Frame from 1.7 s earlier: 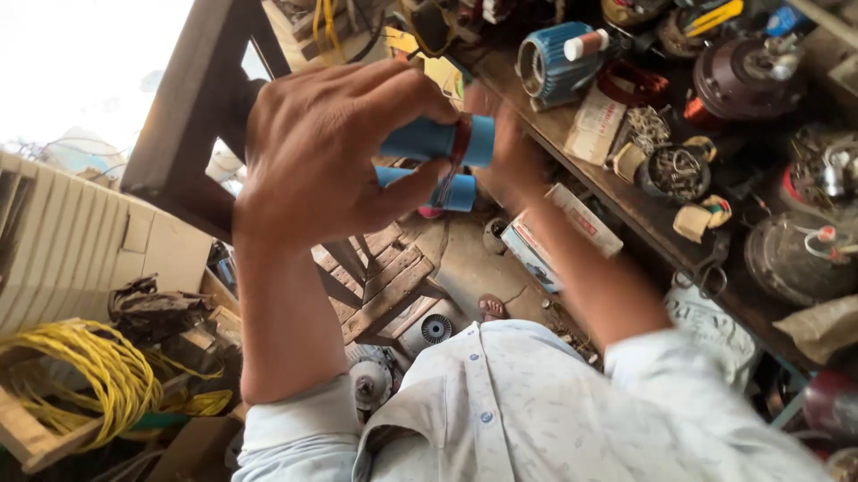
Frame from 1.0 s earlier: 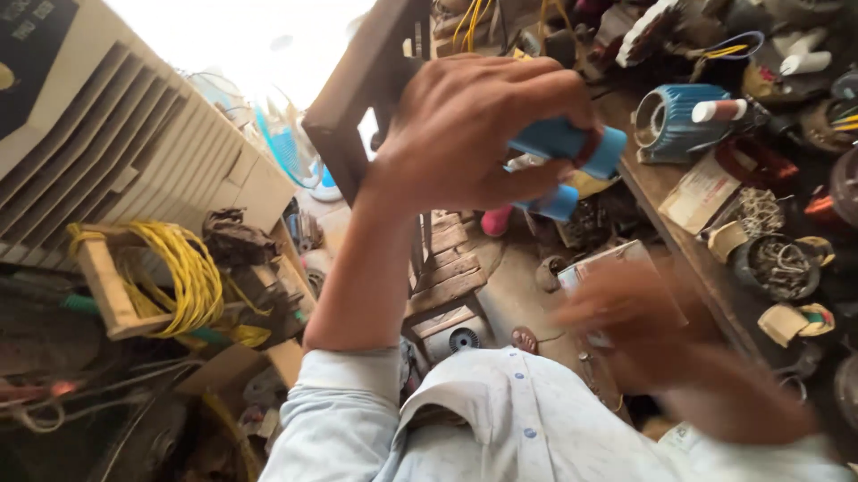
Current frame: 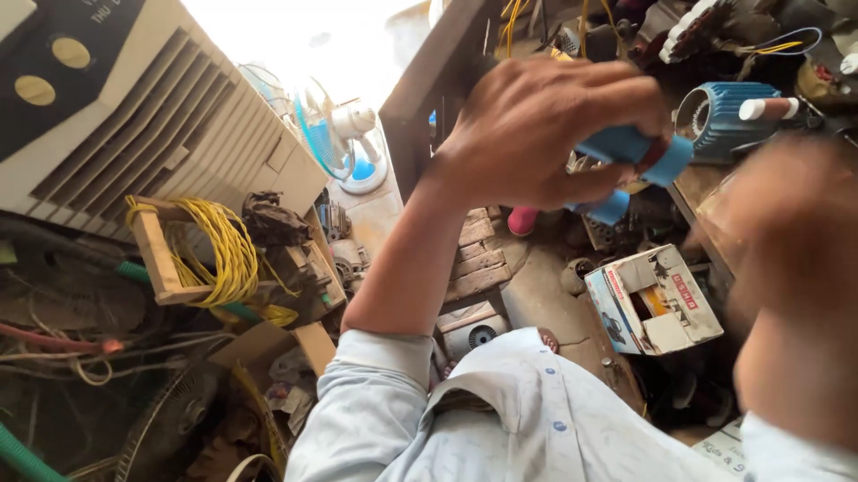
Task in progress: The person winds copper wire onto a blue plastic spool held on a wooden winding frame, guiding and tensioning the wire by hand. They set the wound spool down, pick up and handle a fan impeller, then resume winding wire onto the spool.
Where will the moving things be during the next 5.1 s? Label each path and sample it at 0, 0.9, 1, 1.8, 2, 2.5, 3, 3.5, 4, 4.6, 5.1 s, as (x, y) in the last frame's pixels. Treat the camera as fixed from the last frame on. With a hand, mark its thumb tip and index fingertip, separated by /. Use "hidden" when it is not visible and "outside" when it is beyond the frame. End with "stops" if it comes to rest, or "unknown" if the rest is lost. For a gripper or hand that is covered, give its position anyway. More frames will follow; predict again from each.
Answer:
blue plastic pipe spool with copper wire: (630, 161) (615, 138) (618, 168) (615, 117) (622, 153) (616, 147) (614, 155) (614, 145) (619, 133) (602, 113) (600, 137)
left hand: (619, 169)/(647, 126) (593, 150)/(619, 111) (597, 167)/(618, 135) (593, 132)/(611, 91) (596, 149)/(620, 120) (592, 152)/(618, 122) (598, 149)/(621, 119) (603, 151)/(623, 114) (605, 137)/(620, 101) (600, 114)/(607, 76) (596, 147)/(625, 101)
right hand: (666, 234)/(692, 209) (588, 306)/(586, 305) (685, 154)/(678, 157) (541, 307)/(541, 308) (724, 171)/(725, 173) (680, 207)/(669, 214) (633, 195)/(634, 196) (662, 204)/(665, 206) (622, 260)/(621, 253) (573, 248)/(573, 251) (647, 62)/(651, 83)

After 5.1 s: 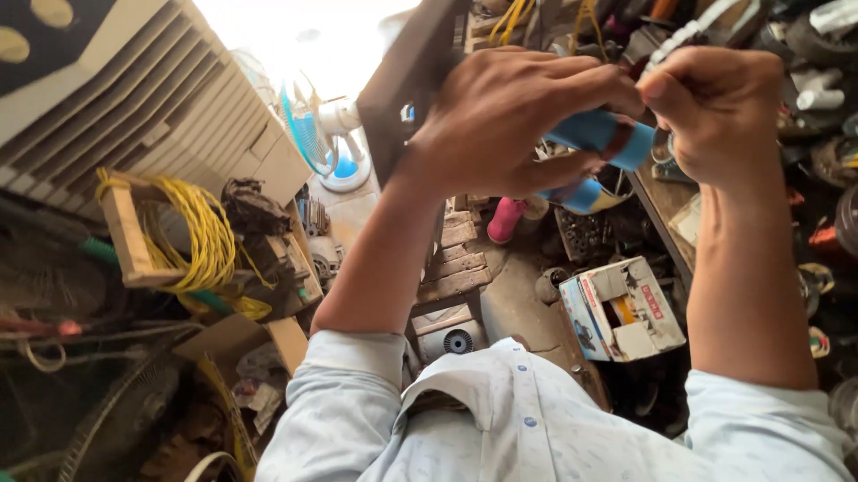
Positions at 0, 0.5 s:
blue plastic pipe spool with copper wire: (598, 145) (539, 144)
left hand: (592, 154)/(624, 112) (530, 148)/(561, 114)
right hand: (642, 81)/(643, 101) (550, 122)/(545, 130)

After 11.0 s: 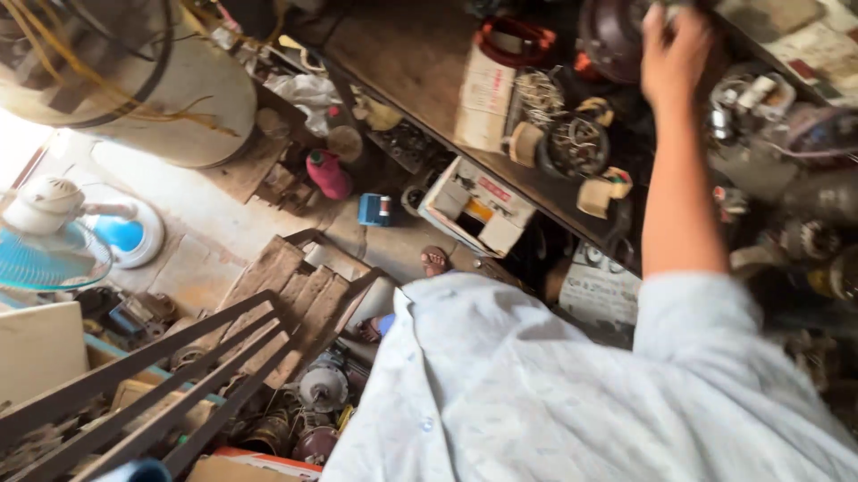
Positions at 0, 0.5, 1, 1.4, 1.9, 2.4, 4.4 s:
maroon round fan motor housing: (625, 35) (625, 34) (590, 45) (416, 83) (372, 61) (385, 47) (385, 47)
right hand: (646, 23)/(664, 38) outside outside outside outside (439, 16)/(466, 19) (609, 81)/(614, 91)

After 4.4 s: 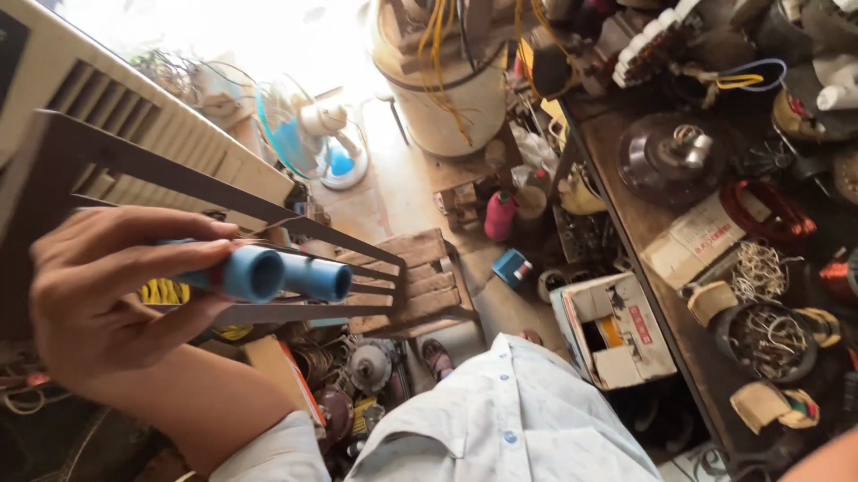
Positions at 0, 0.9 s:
right hand: (856, 320)/(855, 335) outside/(835, 405)

